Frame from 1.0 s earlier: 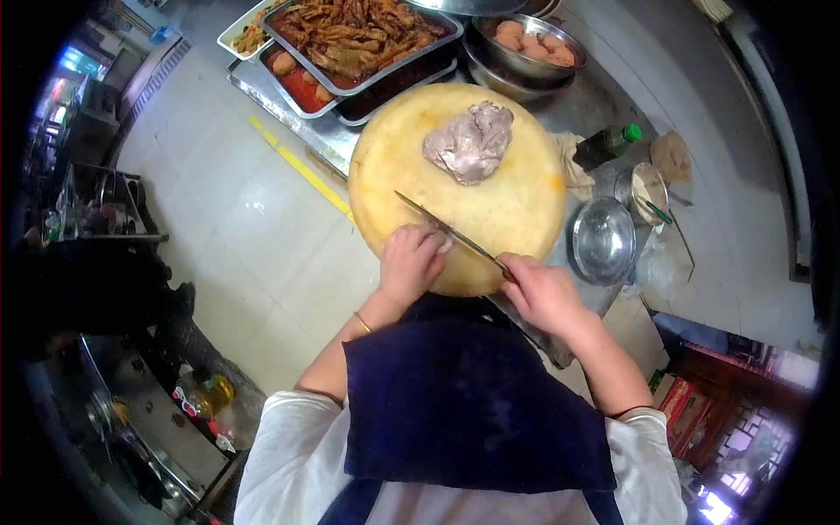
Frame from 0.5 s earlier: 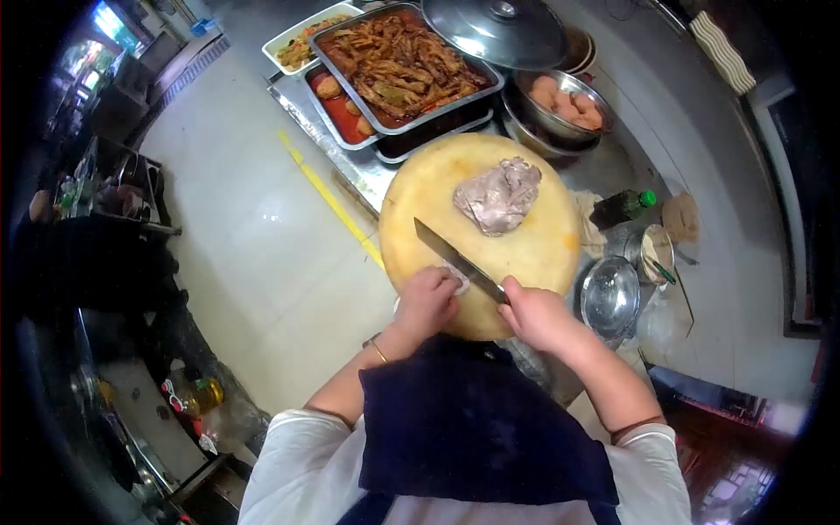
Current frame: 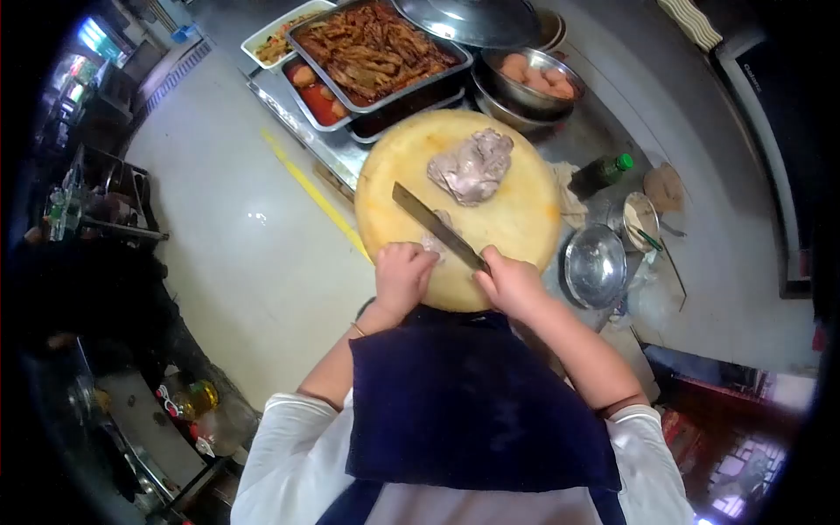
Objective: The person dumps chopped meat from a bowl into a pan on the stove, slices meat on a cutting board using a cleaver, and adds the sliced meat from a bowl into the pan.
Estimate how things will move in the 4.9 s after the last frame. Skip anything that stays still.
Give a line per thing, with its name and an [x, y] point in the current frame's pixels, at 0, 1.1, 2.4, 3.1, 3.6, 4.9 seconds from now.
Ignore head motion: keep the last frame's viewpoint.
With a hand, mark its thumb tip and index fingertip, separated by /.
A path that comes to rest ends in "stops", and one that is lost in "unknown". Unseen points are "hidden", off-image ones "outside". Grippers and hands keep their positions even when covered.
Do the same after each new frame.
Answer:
dark steel cleaver: [440, 227] [430, 242] [528, 241] [527, 240] [529, 244] [511, 247]
small pile of meat slices: [444, 219] [444, 219] [444, 219] [462, 222] stops
left hand: [431, 266]/[434, 259] [426, 264]/[422, 258] [430, 261]/[427, 246] [440, 230]/[443, 223] [454, 258]/[455, 253] [407, 198]/[397, 185]
right hand: [475, 276]/[487, 263] [473, 293]/[486, 278] [529, 298]/[538, 289] [528, 295]/[541, 288] [528, 299]/[537, 293] [517, 313]/[526, 295]

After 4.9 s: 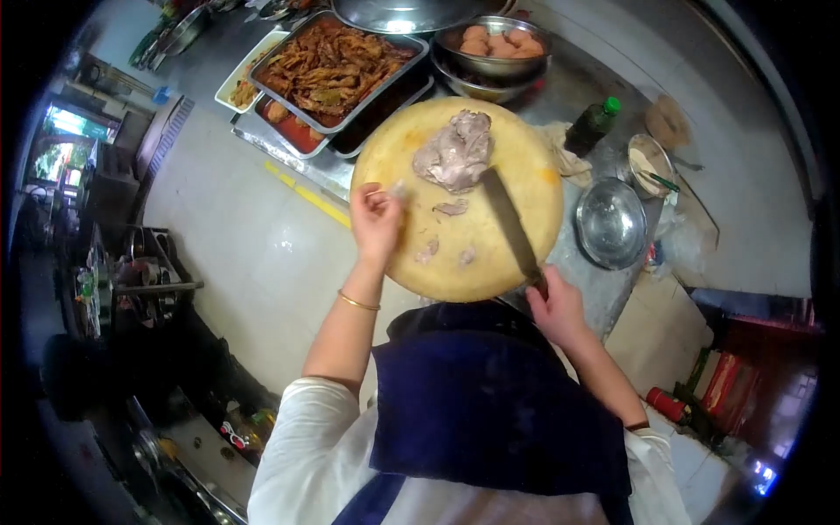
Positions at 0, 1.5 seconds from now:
dark steel cleaver: [509, 226] [452, 254]
left hand: [397, 202]/[384, 192] [427, 250]/[423, 245]
right hand: [529, 292]/[535, 272] [497, 304]/[502, 284]

